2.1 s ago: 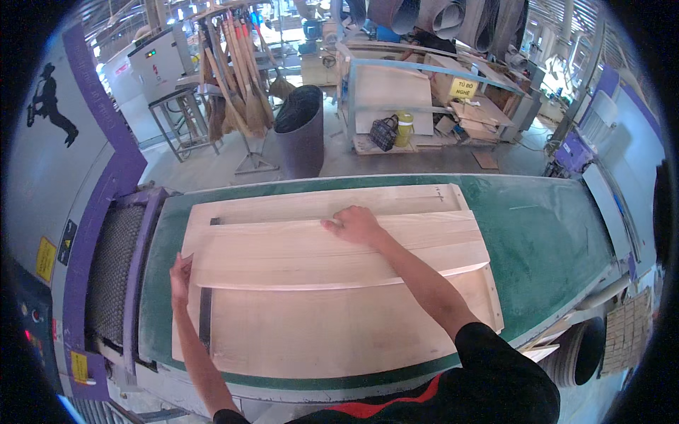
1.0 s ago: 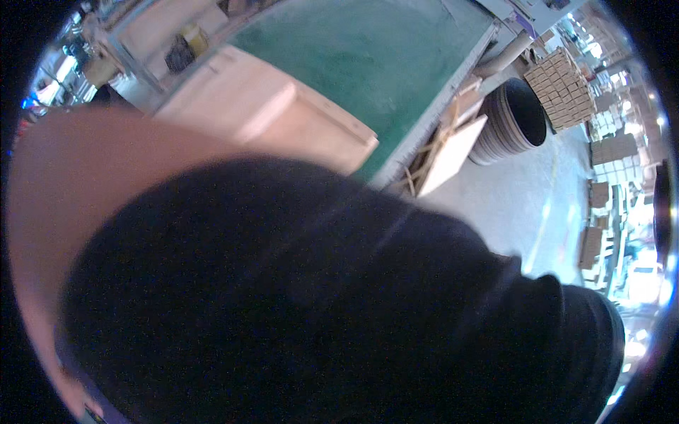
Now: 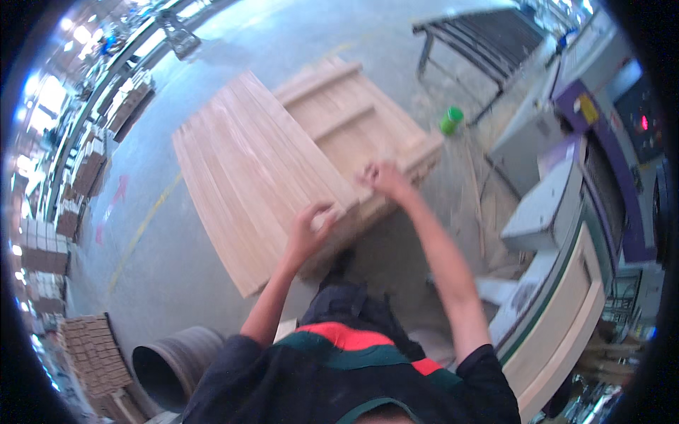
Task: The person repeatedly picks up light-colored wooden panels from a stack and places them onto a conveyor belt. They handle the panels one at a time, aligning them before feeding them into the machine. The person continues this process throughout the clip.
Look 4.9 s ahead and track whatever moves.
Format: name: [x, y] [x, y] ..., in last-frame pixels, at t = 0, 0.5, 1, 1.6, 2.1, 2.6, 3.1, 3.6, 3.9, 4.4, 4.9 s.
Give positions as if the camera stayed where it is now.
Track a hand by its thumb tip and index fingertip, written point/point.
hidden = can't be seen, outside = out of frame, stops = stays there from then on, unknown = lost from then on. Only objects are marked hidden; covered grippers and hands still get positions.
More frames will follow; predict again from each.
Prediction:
bunch of light wooden planks: [292, 151] [292, 151] [288, 142] [297, 138] [302, 139] [343, 175] [402, 183] [483, 195] [502, 212] [528, 245] [504, 323]
left hand: [330, 224]/[327, 216] [293, 209]/[292, 206] [336, 200]/[340, 185] [340, 189]/[342, 178] [331, 152]/[312, 142] [319, 162]/[339, 166] [368, 172]/[400, 165] [481, 213]/[515, 226] [493, 228]/[528, 248] [554, 252]/[542, 249] [524, 333]/[497, 308]
right hand: [351, 186]/[364, 183] [337, 201]/[342, 198] [345, 207]/[348, 216] [353, 196]/[362, 202] [366, 201]/[363, 206] [430, 259]/[433, 253] [434, 353]/[486, 330] [407, 371]/[446, 387] [400, 377]/[437, 397] [418, 394]/[433, 389] outside/[396, 408]

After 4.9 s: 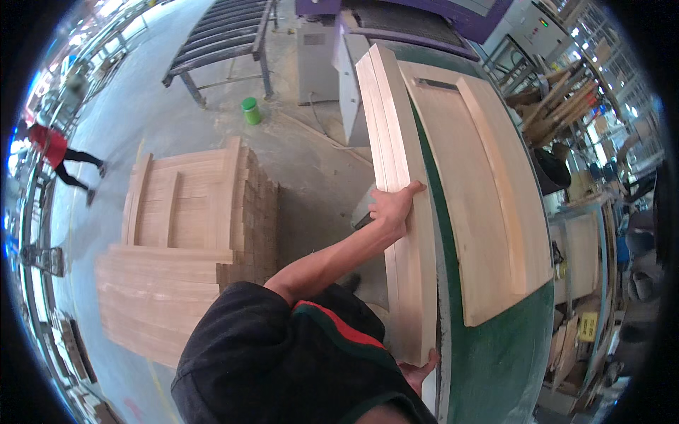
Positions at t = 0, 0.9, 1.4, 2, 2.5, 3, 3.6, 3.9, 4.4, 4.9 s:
bunch of light wooden planks: [403, 196] [467, 264] [474, 265] [492, 260] [502, 257] [458, 223] [473, 234] [563, 226] [513, 117] [482, 153]
left hand: [421, 186]/[382, 195] [481, 188]/[466, 194] [480, 176]/[470, 187] [442, 176]/[464, 175] [462, 190]/[480, 197] [469, 230]/[507, 221] [455, 221]/[494, 227] [522, 195]/[565, 188] [503, 87]/[511, 90] [465, 149]/[469, 165]
right hand: [434, 350]/[418, 336] [488, 360]/[463, 345] [500, 354]/[474, 343] [494, 362]/[527, 338] [497, 357]/[532, 333] [470, 353]/[505, 333] [480, 340]/[480, 342] [569, 332]/[583, 323] [507, 180]/[538, 157] [489, 217]/[508, 189]

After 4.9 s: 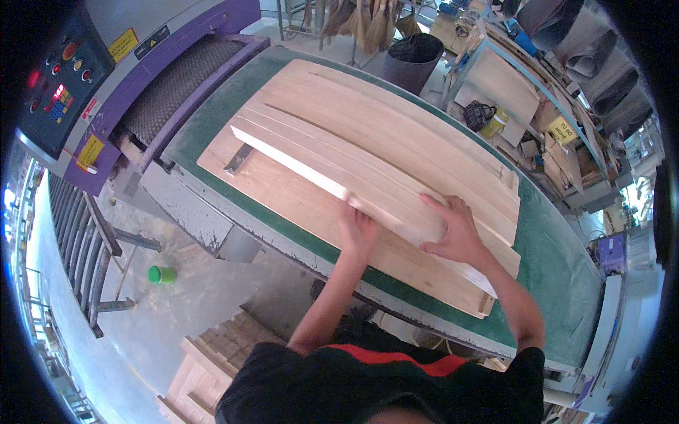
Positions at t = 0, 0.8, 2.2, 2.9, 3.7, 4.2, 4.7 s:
bunch of light wooden planks: [366, 180] [401, 196] [382, 191] [365, 196] [400, 210] [403, 198] [382, 187]
left hand: [347, 199]/[363, 193] [253, 124]/[257, 115] [242, 114]/[250, 110] [246, 135]/[240, 132] [250, 142]/[245, 113] [253, 141]/[253, 112] [259, 140]/[256, 106]
right hand: [430, 248]/[427, 196] [494, 271]/[514, 270] [494, 267]/[498, 267] [489, 292]/[495, 294] [482, 275]/[509, 272] [482, 275]/[503, 271] [485, 269]/[507, 266]

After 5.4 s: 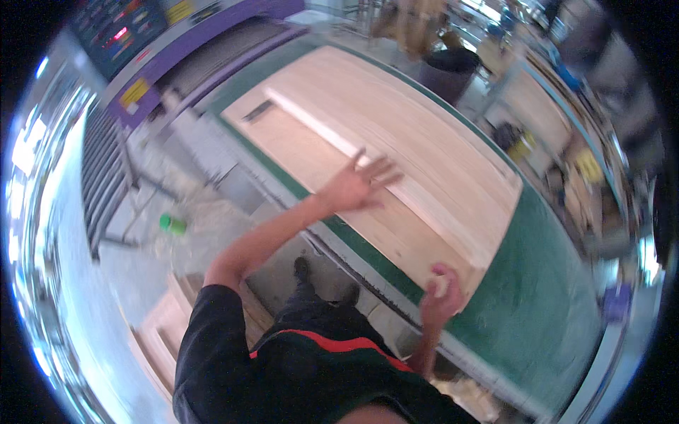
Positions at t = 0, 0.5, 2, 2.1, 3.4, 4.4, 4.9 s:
pair of light wooden planks: hidden [191, 410] [144, 356] [134, 352] [295, 226] [282, 111] [289, 142]
left hand: [376, 203]/[393, 174] [232, 361]/[223, 358] [199, 349]/[180, 333] [195, 348]/[175, 331] [259, 259]/[242, 223] [257, 176]/[270, 146] [302, 171]/[337, 168]
right hand: [427, 275]/[436, 267] [258, 296]/[257, 290] [222, 284]/[190, 262] [213, 275]/[177, 251] [292, 229]/[357, 204] [297, 262]/[316, 217] [372, 261]/[380, 221]

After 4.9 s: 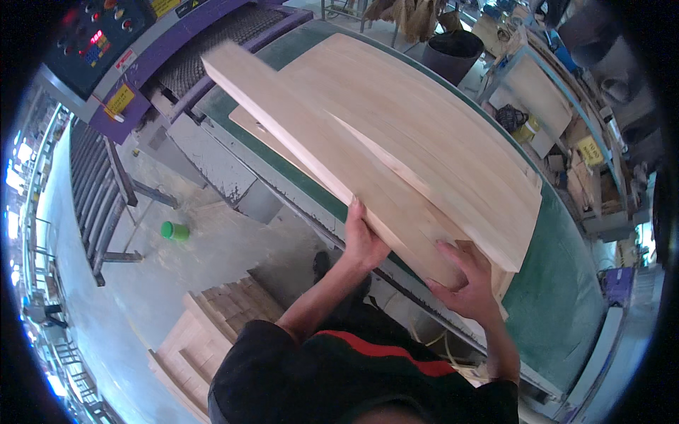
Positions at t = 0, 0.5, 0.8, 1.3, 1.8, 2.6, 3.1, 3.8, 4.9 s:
pair of light wooden planks: [366, 180] [380, 168] [373, 170] [371, 177] [378, 183] [411, 208] [406, 190] [381, 167] [386, 168]
left hand: [351, 194]/[381, 182] [386, 223]/[402, 228] [287, 147]/[272, 121] [276, 123]/[267, 96] [276, 126]/[272, 101] [251, 74]/[275, 83] [253, 76]/[277, 84] [280, 80]/[287, 84] [349, 78]/[337, 55]
right hand: [430, 283]/[440, 246] [446, 248]/[459, 222] [447, 246]/[462, 228] [479, 290]/[515, 297] [484, 300]/[513, 293] [518, 294]/[525, 297] [521, 300]/[524, 298] [529, 291]/[533, 289] [519, 353]/[521, 346]

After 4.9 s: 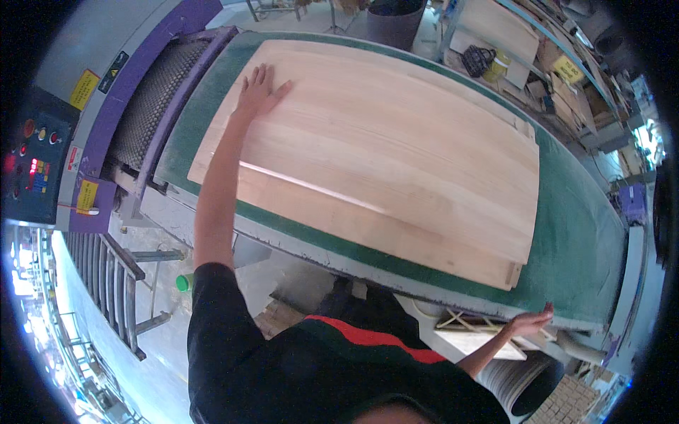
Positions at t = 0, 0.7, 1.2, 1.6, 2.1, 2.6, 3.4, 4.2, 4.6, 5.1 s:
pair of light wooden planks: [377, 182] [377, 182] [377, 182] [377, 182] [326, 163] [328, 167] [327, 163] [303, 181] stops
left hand: [293, 88]/[273, 66] [449, 131]/[430, 91] [479, 216]/[481, 162] [322, 213]/[305, 170] [251, 176]/[230, 147] [244, 185]/[231, 156] [243, 186]/[229, 159] [239, 188]/[211, 174] [271, 375]/[254, 383] [341, 423]/outside
right hand: [550, 315]/[551, 305] [553, 222]/[550, 213] [510, 159]/[511, 141] [467, 184]/[463, 153] [438, 186]/[454, 165] [436, 189]/[451, 167] [436, 189]/[453, 169] [421, 187]/[430, 157] [397, 203]/[406, 162] [388, 184]/[400, 143]

